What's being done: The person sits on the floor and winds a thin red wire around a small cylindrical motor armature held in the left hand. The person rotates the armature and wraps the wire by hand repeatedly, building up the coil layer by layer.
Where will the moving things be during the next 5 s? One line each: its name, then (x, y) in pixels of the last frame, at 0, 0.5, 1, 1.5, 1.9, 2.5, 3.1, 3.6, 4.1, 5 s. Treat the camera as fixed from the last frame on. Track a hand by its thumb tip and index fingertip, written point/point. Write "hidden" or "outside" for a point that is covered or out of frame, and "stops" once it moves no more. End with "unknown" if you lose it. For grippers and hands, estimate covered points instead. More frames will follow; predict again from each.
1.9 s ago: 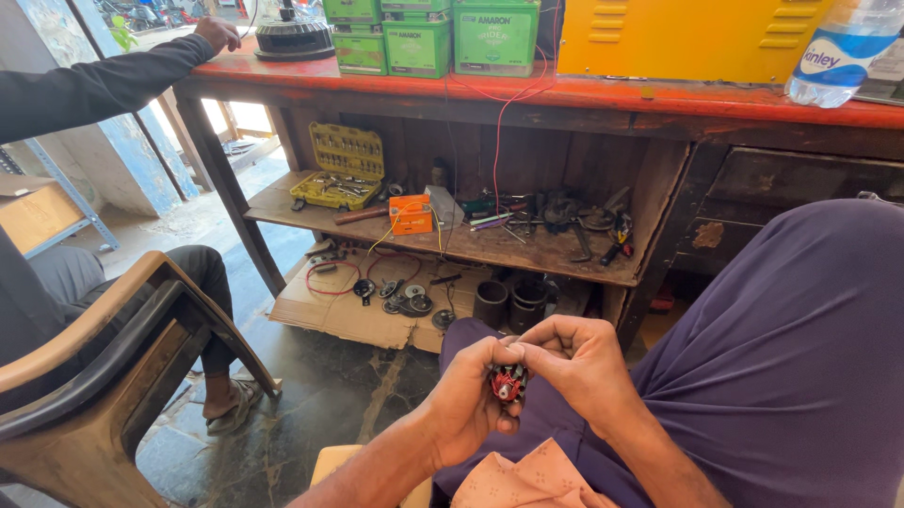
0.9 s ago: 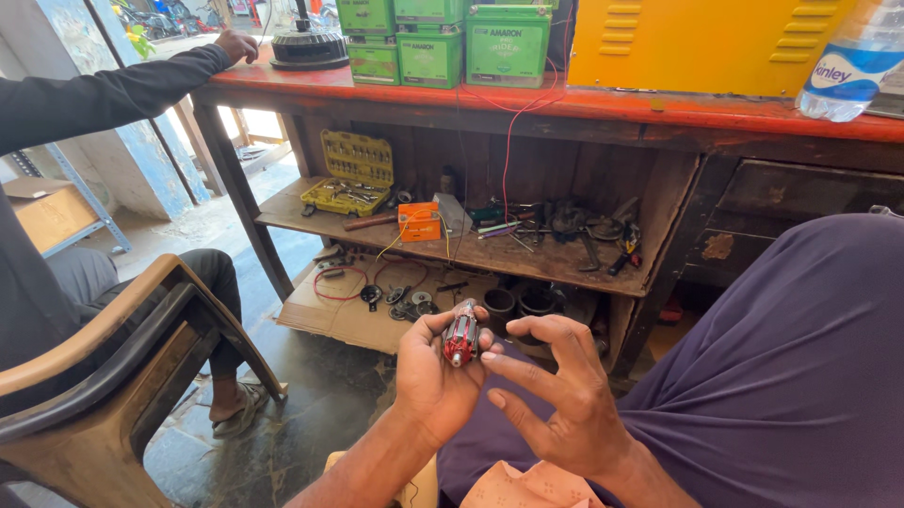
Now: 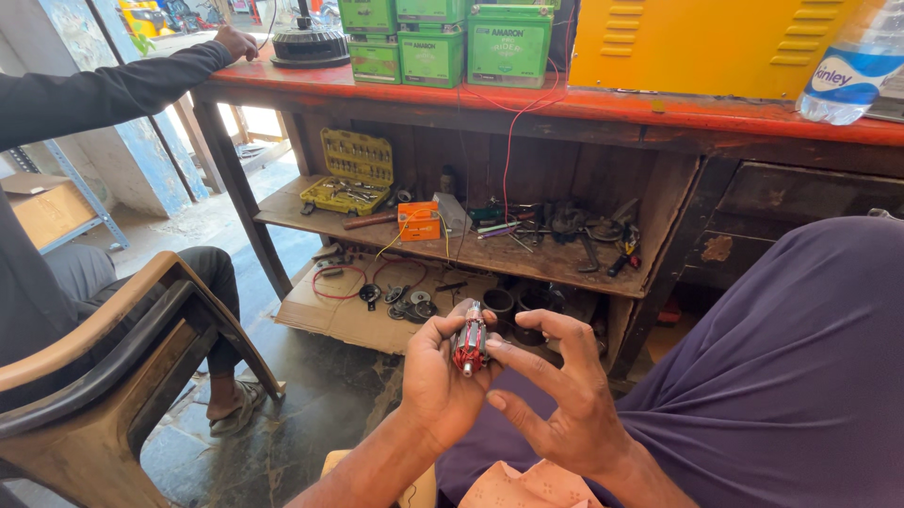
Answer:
small cylindrical motor armature: (470, 343) (477, 347) (480, 347) (500, 367) (512, 380) (515, 375) (517, 365) (518, 366) (514, 363) (521, 356)
thin red winding wire: hidden hidden hidden (515, 350) (525, 351) (533, 343) (535, 339) (533, 343) (535, 345) (540, 333)
left hand: (458, 318)/(479, 313) (467, 322)/(483, 309) (471, 322)/(484, 294) (497, 341)/(497, 298) (511, 338)/(510, 300) (523, 375)/(534, 317) (538, 405)/(539, 318) (537, 412)/(529, 289) (529, 345)/(537, 295) (507, 328)/(530, 292)
right hand: (490, 401)/(494, 345) (486, 408)/(491, 343) (500, 384)/(502, 333) (523, 356)/(516, 333) (530, 356)/(531, 344) (542, 345)/(547, 339) (544, 343)/(553, 330) (539, 350)/(542, 342) (538, 353)/(539, 338) (545, 338)/(554, 324)

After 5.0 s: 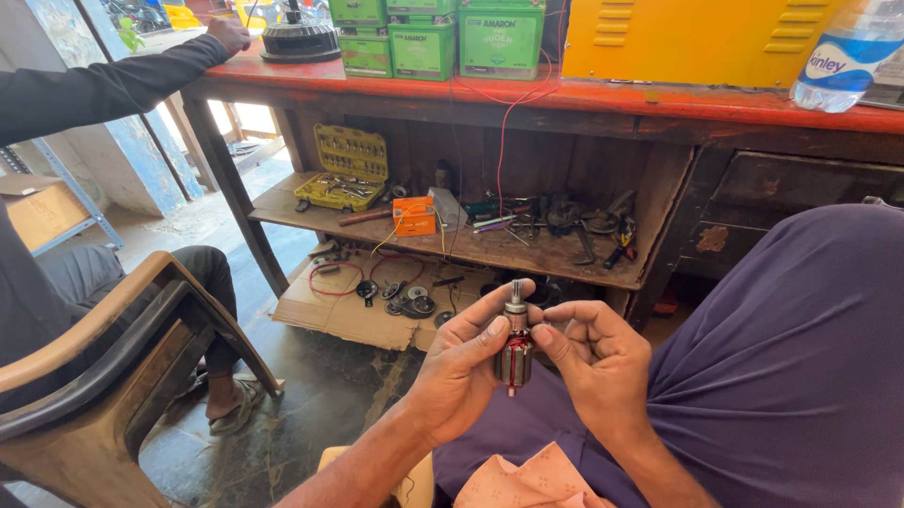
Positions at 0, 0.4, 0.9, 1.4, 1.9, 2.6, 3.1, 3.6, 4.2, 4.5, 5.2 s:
small cylindrical motor armature: (514, 349) (504, 340) (494, 335) (481, 332) (473, 333) (478, 319) (481, 317) (481, 323) (487, 327) (497, 336) (507, 340)
thin red winding wire: (534, 325) (526, 326) (514, 332) (501, 354) (486, 368) (496, 346) (496, 347) (498, 362) (506, 363) (514, 348) (528, 338)
left hand: (500, 321)/(523, 285) (491, 312)/(511, 279) (480, 304)/(499, 273) (465, 297)/(483, 274) (466, 300)/(464, 278) (470, 310)/(469, 285) (474, 303)/(467, 273) (471, 296)/(486, 291) (475, 296)/(490, 303) (489, 303)/(500, 313) (519, 330)/(516, 291)
right hand: (539, 330)/(548, 315) (531, 334)/(537, 320) (520, 342)/(516, 332) (507, 364)/(507, 350) (486, 379)/(501, 357) (497, 352)/(503, 345) (501, 352)/(499, 349) (507, 371)/(505, 362) (514, 370)/(512, 359) (520, 356)/(524, 340) (531, 345)/(536, 333)

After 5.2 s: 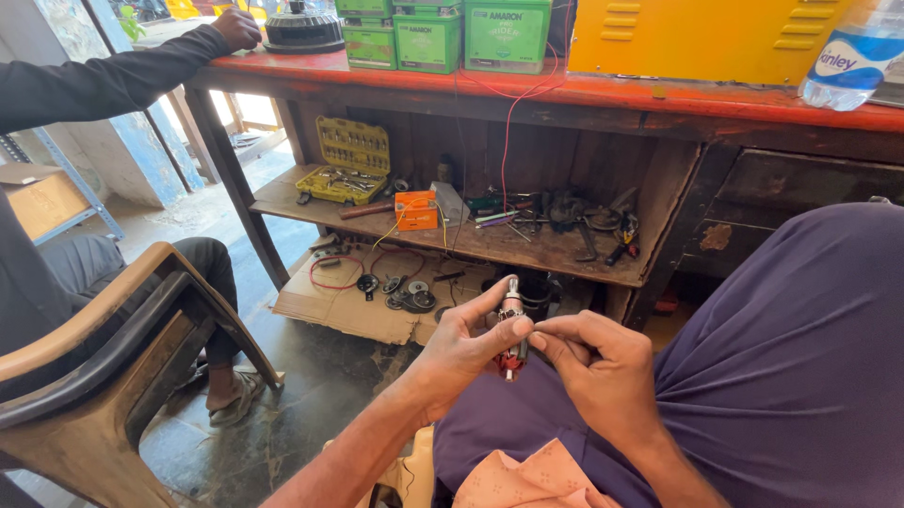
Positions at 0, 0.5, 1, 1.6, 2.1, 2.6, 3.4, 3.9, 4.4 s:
small cylindrical motor armature: (511, 333) (517, 330) (513, 336) (499, 337) (487, 331) (477, 327) (471, 317) (489, 323) (497, 327)
thin red winding wire: (533, 332) (533, 330) (536, 323) (517, 338) (504, 341) (494, 356) (489, 355) (497, 357) (508, 346)
left hand: (524, 323)/(521, 285) (532, 372)/(525, 276) (505, 336)/(539, 301) (491, 302)/(526, 304) (469, 291)/(507, 291) (458, 287)/(490, 288) (464, 297)/(479, 282) (508, 312)/(503, 300) (520, 314)/(512, 327)
right hand: (536, 338)/(541, 327) (538, 337)/(545, 328) (541, 332)/(540, 316) (524, 347)/(518, 335) (511, 356)/(508, 337) (499, 367)/(494, 349) (496, 366)/(487, 361) (501, 369)/(501, 362) (518, 362)/(516, 343)

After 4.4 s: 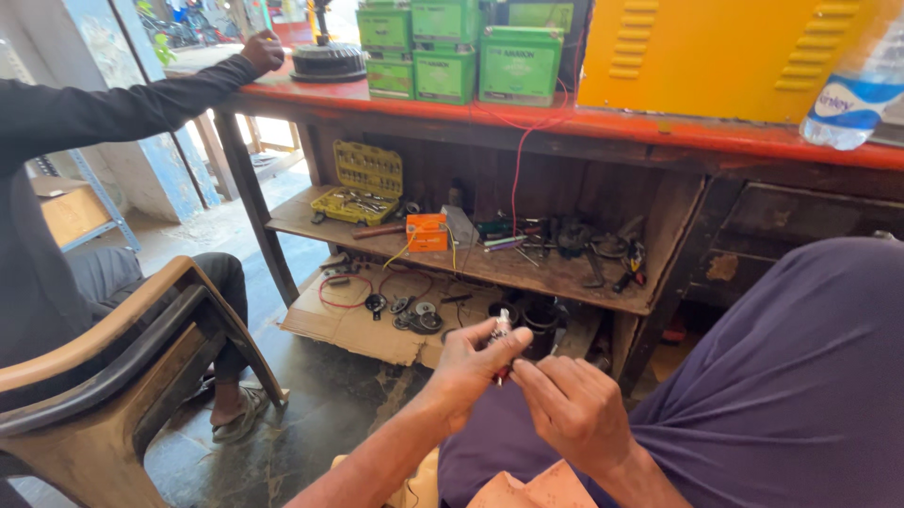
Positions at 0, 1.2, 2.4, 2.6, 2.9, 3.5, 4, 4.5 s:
small cylindrical motor armature: (501, 346) (513, 340) (525, 330) (526, 329) (522, 330) (514, 331) (509, 318) (491, 307)
thin red winding wire: (513, 365) (528, 337) (541, 325) (547, 321) (549, 321) (536, 331) (533, 327) (513, 350)
left hand: (524, 334)/(516, 346) (526, 323)/(535, 327) (527, 352)/(531, 296) (526, 354)/(531, 296) (516, 351)/(528, 294) (501, 343)/(521, 289) (495, 324)/(509, 277) (480, 301)/(486, 274)
right hand: (522, 381)/(520, 363) (531, 340)/(533, 333) (548, 329)/(555, 322) (550, 328)/(552, 322) (555, 328)/(556, 317) (546, 339)/(538, 327) (540, 339)/(531, 323) (522, 362)/(517, 355)

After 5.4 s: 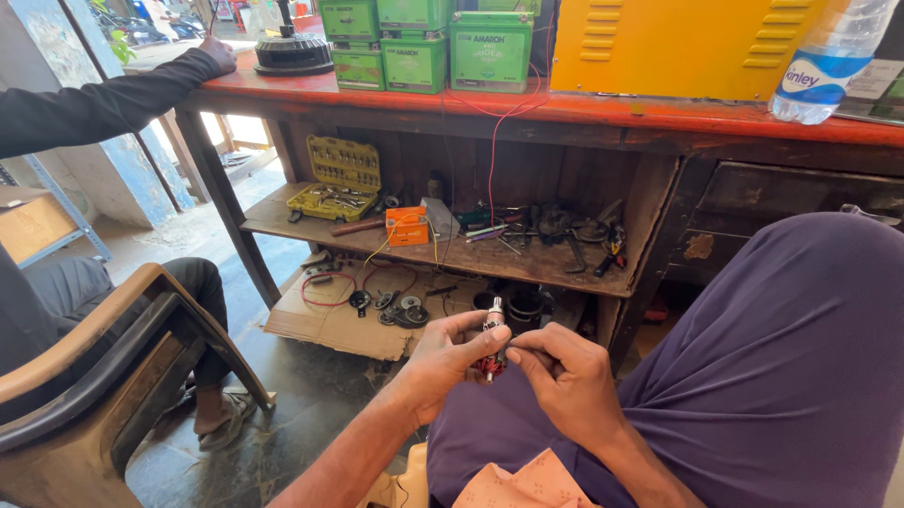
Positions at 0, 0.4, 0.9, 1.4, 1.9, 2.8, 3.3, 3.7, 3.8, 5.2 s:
small cylindrical motor armature: (493, 343) (498, 341) (498, 347) (504, 338) (490, 322) (496, 345) (499, 343) (471, 313) (467, 310) (500, 336)
thin red winding wire: (510, 347) (515, 344) (512, 344) (521, 332) (524, 322) (535, 326) (525, 333) (504, 334) (501, 339) (511, 350)
left hand: (504, 329)/(507, 328) (512, 361)/(504, 315) (504, 378)/(510, 323) (503, 364)/(514, 310) (484, 344)/(498, 289) (500, 376)/(509, 333) (497, 371)/(507, 329) (463, 330)/(469, 278) (455, 321)/(463, 269) (513, 377)/(509, 296)
right hand: (512, 353)/(517, 344) (516, 351)/(518, 345) (514, 351)/(519, 342) (527, 338)/(525, 334) (533, 330)/(529, 321) (543, 331)/(536, 316) (530, 347)/(523, 332) (515, 350)/(505, 321) (511, 352)/(504, 322) (516, 357)/(519, 344)

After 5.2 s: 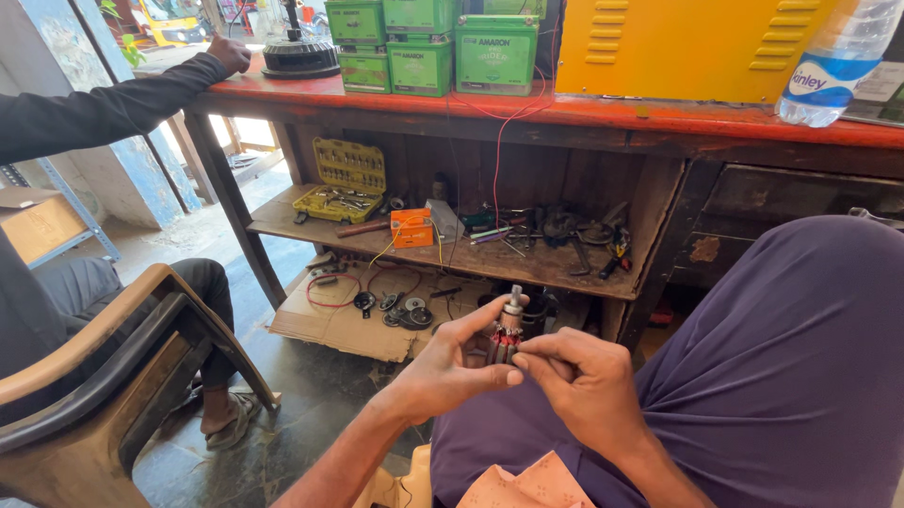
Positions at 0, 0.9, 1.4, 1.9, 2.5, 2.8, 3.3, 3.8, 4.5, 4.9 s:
small cylindrical motor armature: (506, 339) (510, 345) (511, 335) (503, 337) (483, 320) (481, 321) (500, 353) (497, 356) (506, 353) (513, 346)
thin red winding wire: (517, 353) (529, 338) (535, 330) (523, 335) (499, 357) (492, 371) (500, 375) (503, 365) (514, 354) (523, 346)
left hand: (518, 379)/(515, 299) (523, 362)/(533, 318) (500, 338)/(523, 301) (486, 320)/(515, 296) (471, 308)/(486, 288) (483, 312)/(487, 287) (516, 330)/(515, 347) (502, 325)/(517, 346) (506, 330)/(511, 316) (511, 334)/(521, 308)
right hand: (522, 359)/(525, 346) (532, 343)/(534, 335) (542, 338)/(538, 334) (532, 347)/(529, 330) (504, 370)/(506, 359) (499, 383)/(498, 376) (508, 381)/(508, 369) (510, 374)/(511, 360) (519, 363)/(521, 350) (524, 352)/(530, 344)

